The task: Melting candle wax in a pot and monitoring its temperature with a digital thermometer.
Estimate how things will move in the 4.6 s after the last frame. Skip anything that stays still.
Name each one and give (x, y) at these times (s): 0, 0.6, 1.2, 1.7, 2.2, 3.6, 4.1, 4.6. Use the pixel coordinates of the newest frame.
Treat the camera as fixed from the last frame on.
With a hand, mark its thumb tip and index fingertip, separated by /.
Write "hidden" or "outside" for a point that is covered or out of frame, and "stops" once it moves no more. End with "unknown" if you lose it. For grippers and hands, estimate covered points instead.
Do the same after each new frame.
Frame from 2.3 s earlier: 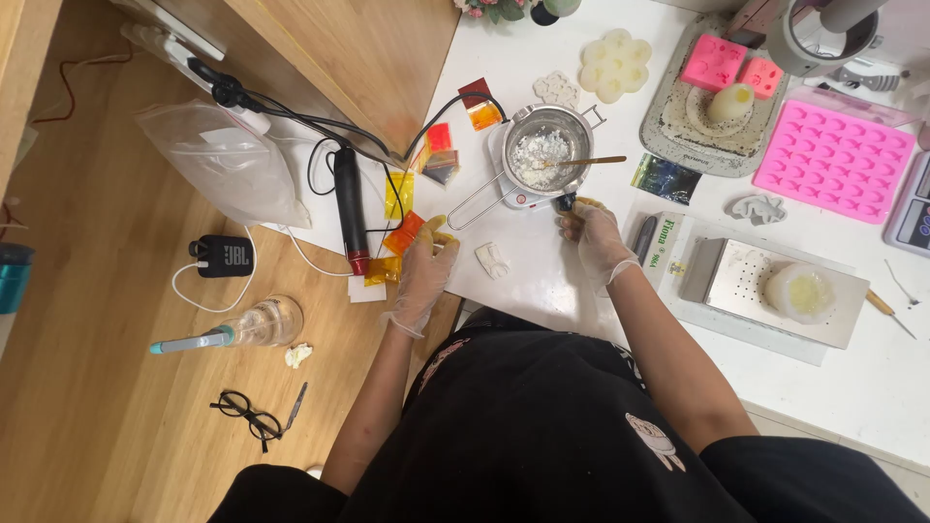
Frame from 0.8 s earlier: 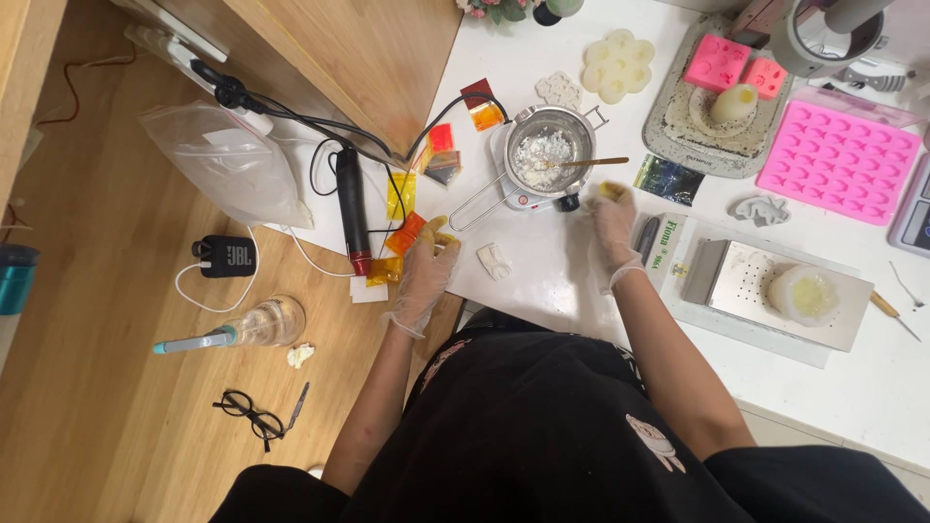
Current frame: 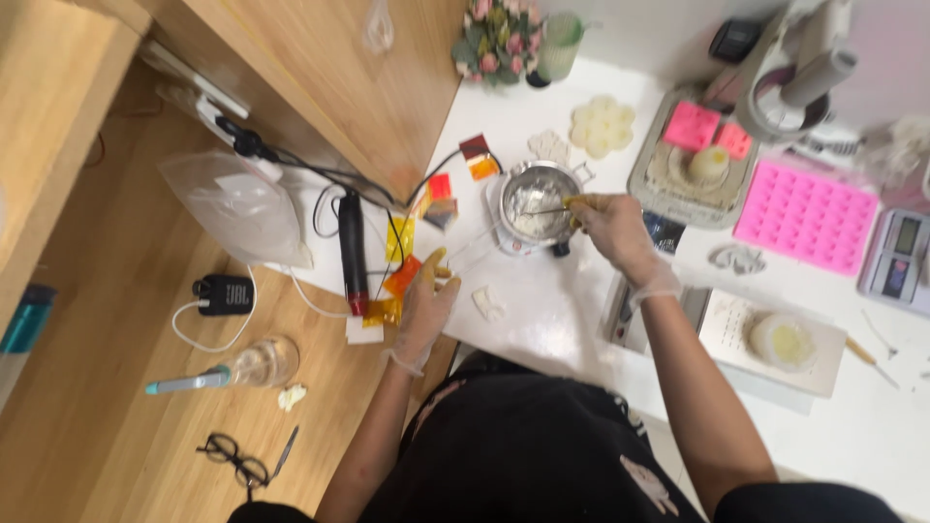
small stirring spoon with wooden handle: (559, 209) (565, 197) (562, 218) (563, 216) (569, 215) (610, 235) stops
left hand: (458, 279)/(440, 252) (461, 282)/(450, 252) (456, 280)/(447, 259) (486, 337)/(462, 283) (483, 359)/(463, 294) unknown
right hand: (574, 212)/(567, 211) (572, 207)/(567, 202) (574, 225)/(568, 219) (574, 229)/(569, 221) (578, 223)/(579, 207) (893, 216)/(889, 210) (885, 213)/(885, 196) (895, 212)/(896, 216)

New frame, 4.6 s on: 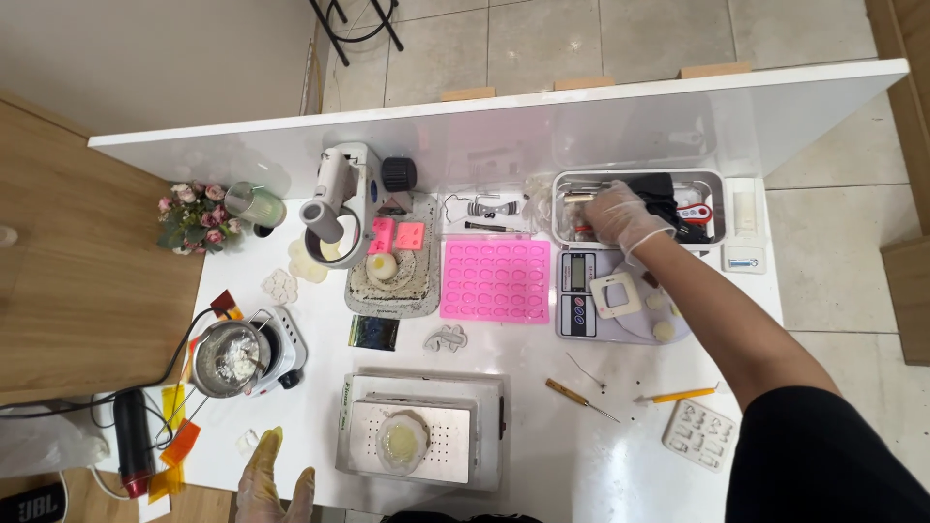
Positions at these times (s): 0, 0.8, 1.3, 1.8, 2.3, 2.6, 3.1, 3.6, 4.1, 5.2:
red digital thermometer: (693, 214) (645, 137) (667, 205) (672, 192) (276, 434) (232, 447) (257, 427) (305, 395) (335, 397) (227, 434)
red thermometer probe cover: hidden (642, 106) (711, 170) (753, 154) (227, 402) (169, 417) (188, 393) (210, 397) (231, 419) (169, 425)
white tissue: hidden (627, 172) (666, 225) (568, 379) (568, 379) (568, 379) (568, 379) (663, 307) (748, 240) hidden
crumpled black cloth: (654, 200) (627, 215) (632, 230) stops
left hand: (308, 479)/(277, 437) (317, 474)/(291, 425) (326, 463)/(303, 417) (345, 440)/(317, 381) (279, 395)/(310, 385) (179, 412)/(211, 405) (209, 392)/(242, 388) (243, 389)/(270, 380) (261, 403)/(290, 393) (198, 420)/(232, 402)
right hand: (605, 220)/(608, 223) (642, 130)/(647, 111) (670, 194)/(669, 189) (688, 167)/(685, 151) (272, 466)/(287, 423) (245, 475)/(255, 421) (346, 414)/(355, 382) (653, 324)/(690, 292) (737, 243)/(765, 222) (253, 430)/(262, 402)

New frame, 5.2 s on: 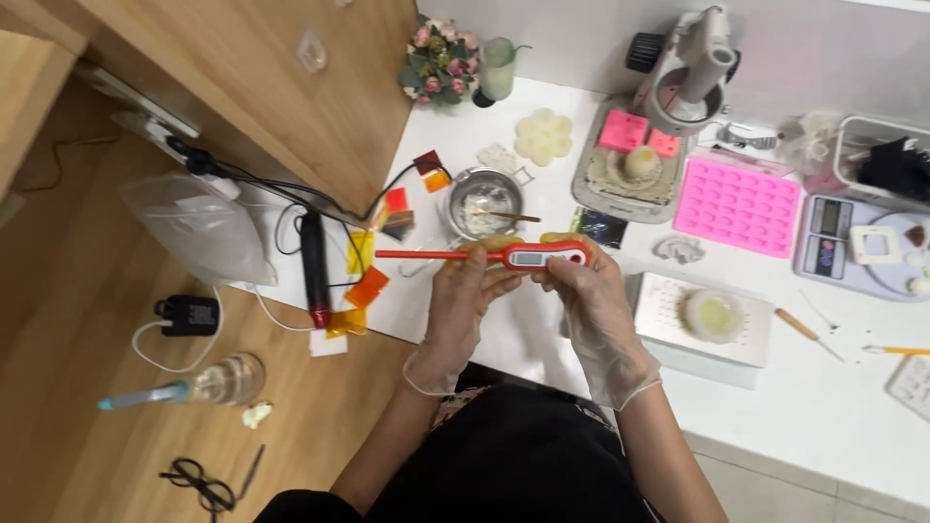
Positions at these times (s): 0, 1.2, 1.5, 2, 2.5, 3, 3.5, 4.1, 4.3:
red digital thermometer: (545, 257) (597, 200) (557, 198) (550, 192) stops
red thermometer probe cover: (432, 254) (273, 290) (298, 275) (296, 274) (299, 271) stops
left hand: (477, 249)/(495, 243) (306, 272)/(329, 263) (337, 264)/(357, 259) stops
right hand: (549, 264)/(551, 241) (602, 204)/(618, 183) (557, 199)/(568, 176) (551, 197)/(560, 173) (557, 195)/(562, 170) (576, 174)/(567, 170) (580, 172)/(567, 171) stops

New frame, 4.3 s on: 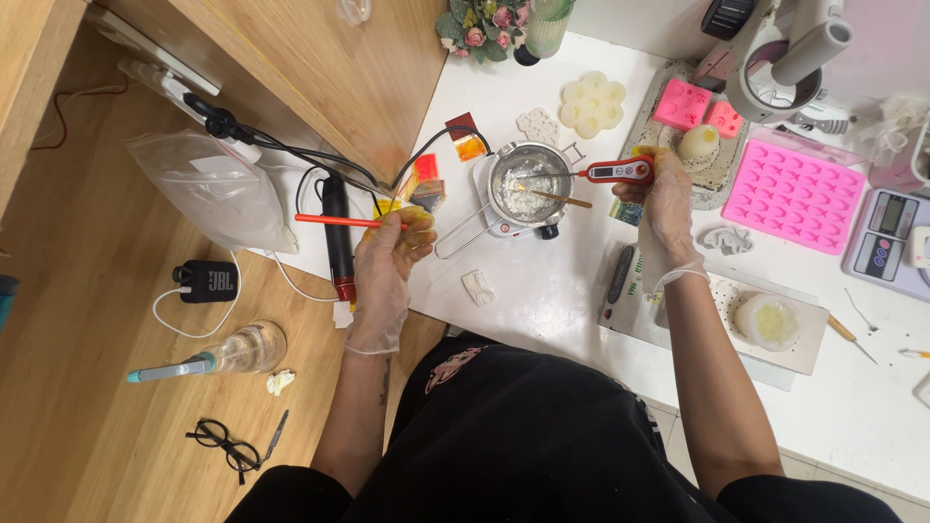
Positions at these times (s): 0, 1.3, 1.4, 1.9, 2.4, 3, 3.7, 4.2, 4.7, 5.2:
red digital thermometer: (619, 171) (618, 172) (618, 172) (617, 172) (618, 171) (620, 171) (621, 169) (620, 162) (613, 160) (598, 163)
right hand: (660, 154)/(641, 152) (662, 153)/(642, 152) (663, 152)/(643, 152) (660, 152)/(644, 153) (659, 152)/(642, 153) (632, 170)/(636, 153) (637, 169)/(640, 142) (637, 164)/(638, 136) (629, 162)/(630, 133) (614, 165)/(614, 137)

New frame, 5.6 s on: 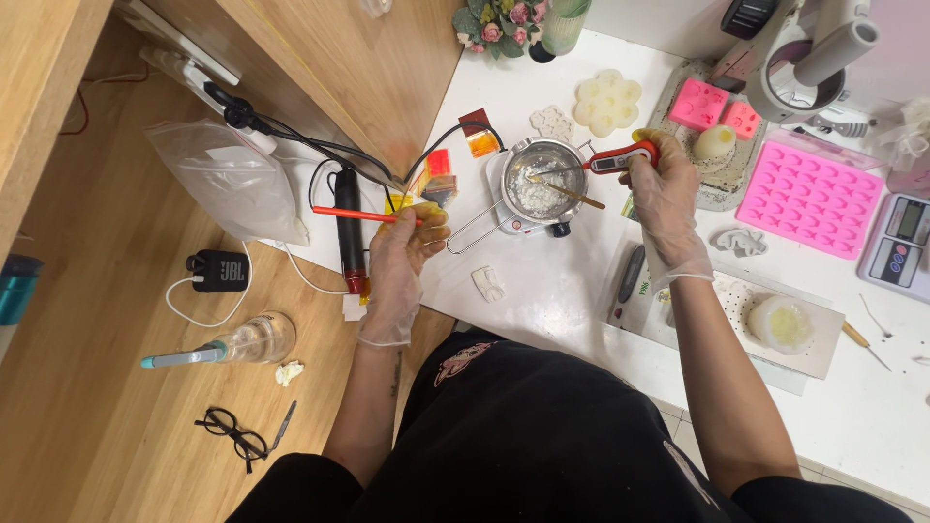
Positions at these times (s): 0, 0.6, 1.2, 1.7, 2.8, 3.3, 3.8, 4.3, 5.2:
red digital thermometer: (622, 158) (617, 161) (614, 167) (618, 171) (615, 170) (606, 166) (597, 166) (578, 163) (595, 178)
right hand: (638, 162)/(637, 134) (632, 165)/(633, 138) (628, 171)/(625, 145) (635, 174)/(628, 150) (631, 171)/(616, 150) (614, 169)/(606, 148) (610, 166)/(598, 144) (588, 166)/(581, 141) (608, 185)/(600, 159)

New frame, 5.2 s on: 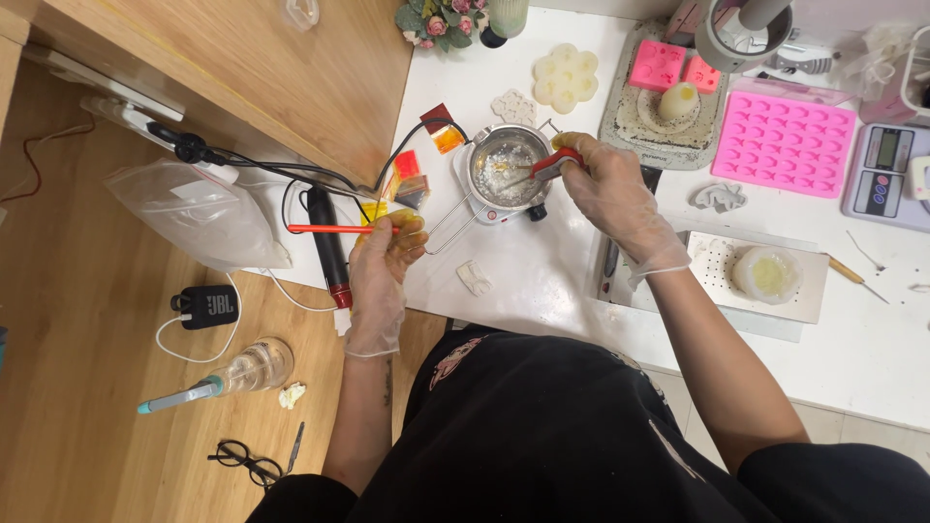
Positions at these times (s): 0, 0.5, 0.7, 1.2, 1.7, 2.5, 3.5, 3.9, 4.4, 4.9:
red digital thermometer: (555, 163) (547, 150) (548, 144) (565, 136) (577, 138) (567, 163) (590, 158) (593, 164) stops
right hand: (568, 168)/(557, 143) (558, 157)/(551, 130) (561, 151)/(554, 125) (580, 141)/(570, 117) (594, 143)/(583, 120) (582, 166)/(573, 146) (605, 159)/(599, 135) (607, 166)/(603, 145) stops

